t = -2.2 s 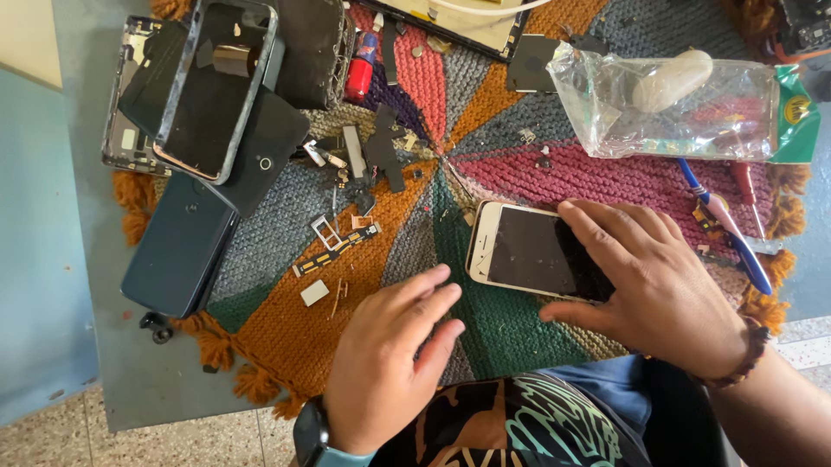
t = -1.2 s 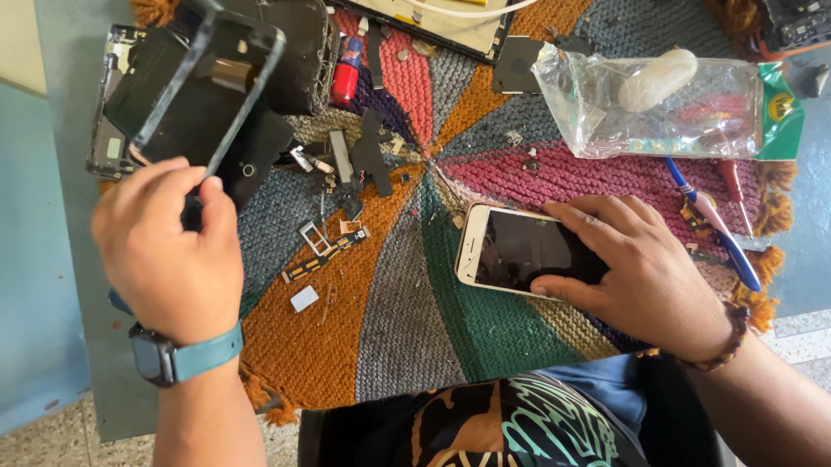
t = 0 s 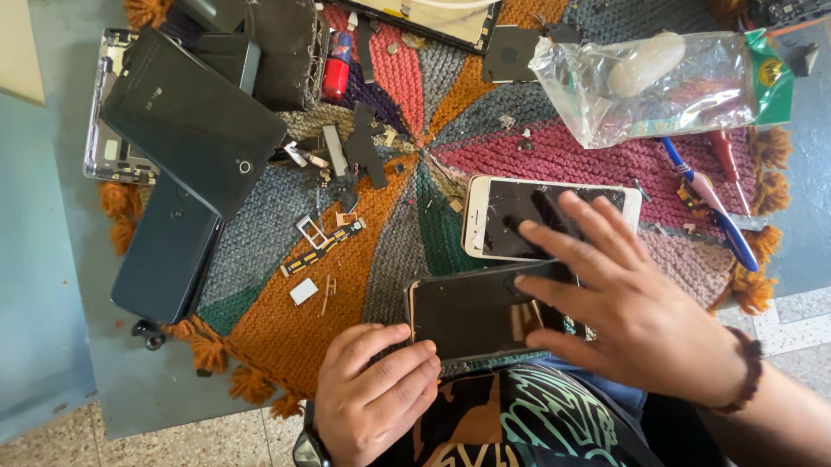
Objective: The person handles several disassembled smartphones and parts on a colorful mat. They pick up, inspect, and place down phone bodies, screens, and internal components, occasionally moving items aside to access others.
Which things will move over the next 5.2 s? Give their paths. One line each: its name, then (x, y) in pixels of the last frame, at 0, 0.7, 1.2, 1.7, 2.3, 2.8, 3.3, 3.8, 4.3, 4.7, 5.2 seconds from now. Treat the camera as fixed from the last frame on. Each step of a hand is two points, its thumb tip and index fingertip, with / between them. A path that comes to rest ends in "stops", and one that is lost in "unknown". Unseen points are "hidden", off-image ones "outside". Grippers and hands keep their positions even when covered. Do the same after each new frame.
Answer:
cracked white phone screen: (552, 222) (552, 222) (547, 224) (551, 242) (560, 71) stops
black phone battery: hidden hidden hidden (532, 212) (532, 212) (539, 219) (601, 153) (613, 156) stops
rose gold phone housing: hidden hidden hidden (524, 227) (524, 227) (524, 227) (524, 227) (529, 233) (523, 237) (528, 241) (529, 244)
clear plastic bag with green header: (660, 87) (660, 87) (660, 87) (660, 87) (761, 91) (724, 81) stops
left hand: (434, 381)/(433, 363) (435, 367)/(436, 350) (436, 365)/(435, 348) (434, 361)/(432, 345) stops
right hand: (531, 343)/(524, 289) (643, 196)/(658, 182) (553, 279)/(550, 181) (574, 258)/(553, 198) (589, 55)/(585, 8) (543, 254)/(537, 176) (591, 192)/(620, 119) (540, 245)/(542, 222) (551, 225)/(533, 194) (542, 204)/(526, 174) (530, 207)/(520, 196)

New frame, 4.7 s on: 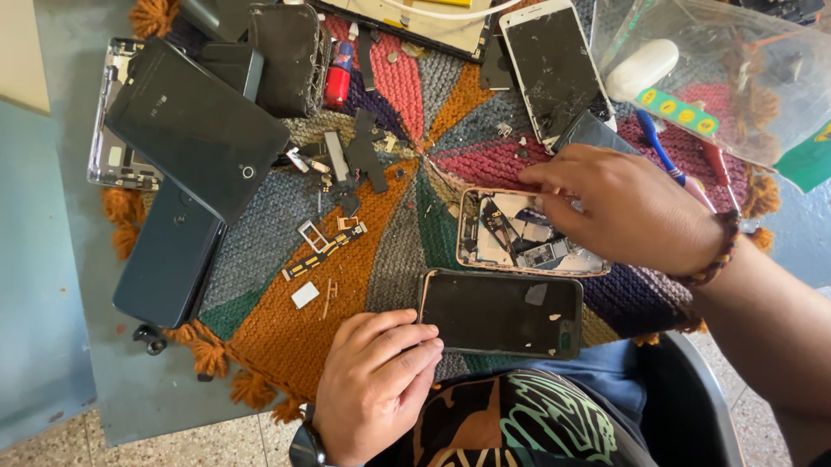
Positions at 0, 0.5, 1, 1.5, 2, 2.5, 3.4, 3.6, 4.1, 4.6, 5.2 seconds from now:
black phone panel in clear case: (500, 314) (500, 318) (501, 318) (470, 272) (438, 267) hidden hidden hidden hidden hidden hidden
rose gold phone housing: (535, 233) (536, 237) (542, 216) (548, 228) (504, 245) (486, 261) (474, 266) (473, 267) (466, 277) stops
left hand: (436, 359)/(437, 344) (435, 357)/(436, 342) (434, 354)/(433, 340) (459, 337)/(458, 330) (470, 343)/(446, 314) (449, 343)/(437, 294) (456, 344)/(416, 268) (451, 343)/(412, 269) (442, 349)/(386, 262) (439, 340)/(399, 265) (437, 336)/(405, 270)
right hand: (543, 204)/(527, 176) (531, 207)/(520, 197) (557, 181)/(542, 191) (596, 219)/(573, 213) (542, 276)/(554, 243) (572, 303)/(586, 300) (536, 295)/(548, 244) (537, 292)/(548, 239) (580, 267)/(557, 233) (567, 265)/(549, 229) (555, 276)/(551, 243)

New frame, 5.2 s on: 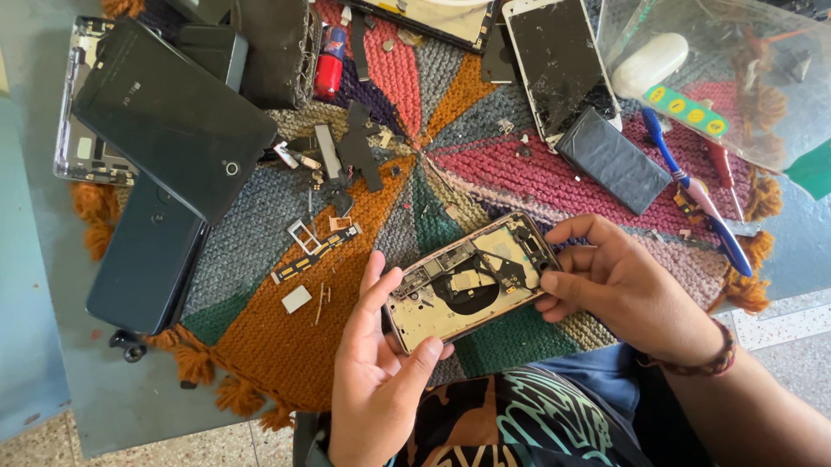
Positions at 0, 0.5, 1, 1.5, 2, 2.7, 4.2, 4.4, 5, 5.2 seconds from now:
black phone battery: (614, 160) (614, 160) (602, 157) (590, 182) (547, 228) (536, 221) stops
rose gold phone housing: (470, 284) (470, 280) (446, 251) (445, 278) (448, 280) (441, 279) (446, 285) (447, 285) (441, 287) (440, 287)
left hand: (432, 340)/(399, 272) (434, 334)/(407, 271) (458, 337)/(418, 279) (456, 338)/(428, 321) (455, 333)/(425, 303) (464, 336)/(431, 302) (460, 333)/(427, 290) (461, 329)/(423, 287) (400, 306)/(391, 282) (395, 303)/(390, 279)
right hand: (551, 279)/(548, 245) (561, 301)/(546, 252) (588, 210)/(608, 154) (584, 217)/(592, 161) (551, 227)/(549, 182) (481, 314)/(476, 278) (524, 288)/(488, 280) (508, 287)/(484, 275) (477, 328)/(466, 311) (481, 330)/(467, 314)

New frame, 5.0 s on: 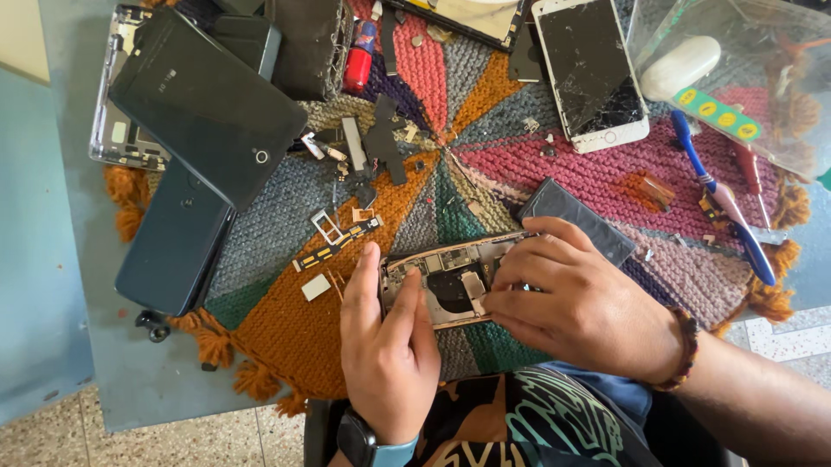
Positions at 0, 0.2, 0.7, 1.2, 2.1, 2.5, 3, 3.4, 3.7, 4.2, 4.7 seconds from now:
cracked white phone screen: (590, 71) (590, 71) (590, 71) (590, 71) (583, 100) (482, 283) (467, 283) (471, 280) stops
black phone battery: (578, 222) (578, 222) (578, 222) (578, 222) (578, 222) (578, 222) (578, 222) (578, 222) (575, 221) (522, 271) (504, 275)
rose gold phone housing: (462, 282) (462, 281) (461, 282) (460, 279) (464, 280) (389, 287) hidden hidden hidden hidden hidden
left hand: (419, 298)/(412, 275) (415, 296)/(411, 271) (419, 296)/(403, 268) (423, 295)/(411, 274) (405, 308)/(365, 266) (391, 312)/(356, 260) (468, 318)/(444, 258) (480, 322)/(443, 251) (477, 329)/(416, 252) stops
right hand: (499, 324)/(488, 307) (503, 327)/(490, 310) (506, 323)/(502, 311) (509, 320)/(496, 303) (609, 156)/(620, 111) (549, 329)/(526, 293) (521, 318)/(495, 293) (510, 339)/(497, 290) (571, 261)/(570, 212) (532, 312)/(520, 283) (513, 336)/(484, 236)

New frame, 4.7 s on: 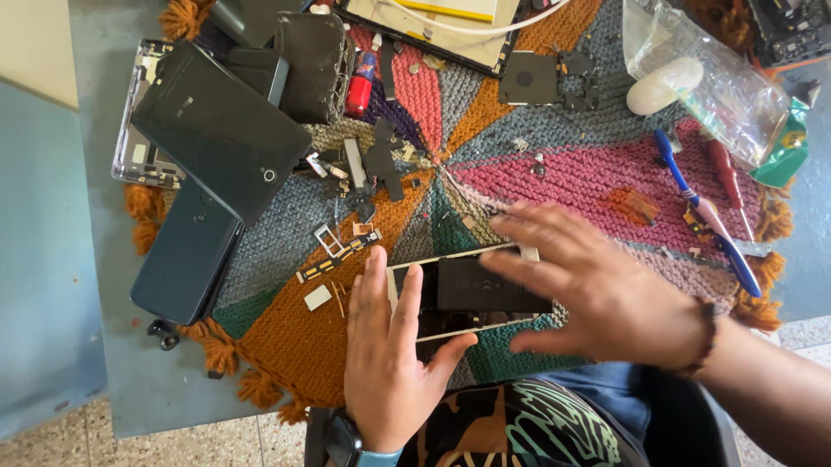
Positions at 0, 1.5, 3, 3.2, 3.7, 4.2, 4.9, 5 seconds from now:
cracked white phone screen: (470, 292) (584, 164) (593, 161) stops
black phone battery: (495, 284) (609, 176) (624, 173) stops
black tablet: (221, 135) (211, 131) (510, 308) (509, 308) (519, 304) stops
dark blue smartphone: (186, 253) (186, 253) (212, 229) (222, 238) (501, 351) (652, 87) outside outside
left hand: (475, 337)/(410, 262) (219, 246)/(219, 219) (243, 266)/(164, 218) (249, 271)/(171, 220) (491, 405)/(483, 293) (472, 364)/(420, 255) (437, 348)/(408, 283) (435, 348)/(407, 285)
right hand: (510, 343)/(479, 248) (578, 225)/(615, 134) (540, 370)/(515, 269) (541, 381)/(516, 268) (504, 408)/(477, 274) (682, 199)/(723, 114) (740, 21)/(730, 38) (743, 17)/(728, 36)

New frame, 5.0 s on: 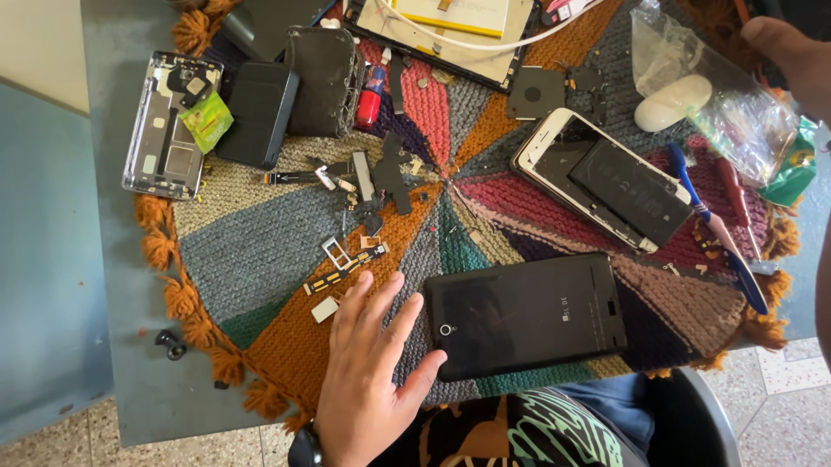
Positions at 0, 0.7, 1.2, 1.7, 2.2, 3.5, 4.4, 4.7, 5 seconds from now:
dark blue smartphone: (792, 13) (791, 18) (791, 18) (791, 18) (805, 13) (543, 23) stops
black power bank with ring: (256, 115) (246, 110) (56, 56) (104, 54) stops
black phone chassis with exposed parts: hidden hidden hidden hidden hidden (782, 6) (804, 3) (749, 31) (788, 18)
left hand: (440, 356)/(414, 294) (278, 150)/(252, 113) (32, 57)/(51, 59) (83, 60)/(93, 74) (80, 69)/(50, 55) (241, 144)/(161, 107) (238, 149)/(185, 118) (227, 152)/(174, 118) (230, 152)/(173, 118)
right hand: (750, 32)/(735, 51) (559, 316)/(545, 269) (573, 310)/(561, 270) (627, 262)/(629, 221) (751, 15)/outside (734, 46)/(789, 0) (767, 23)/(779, 38) (723, 100)/(812, 22) (748, 73)/(817, 25)

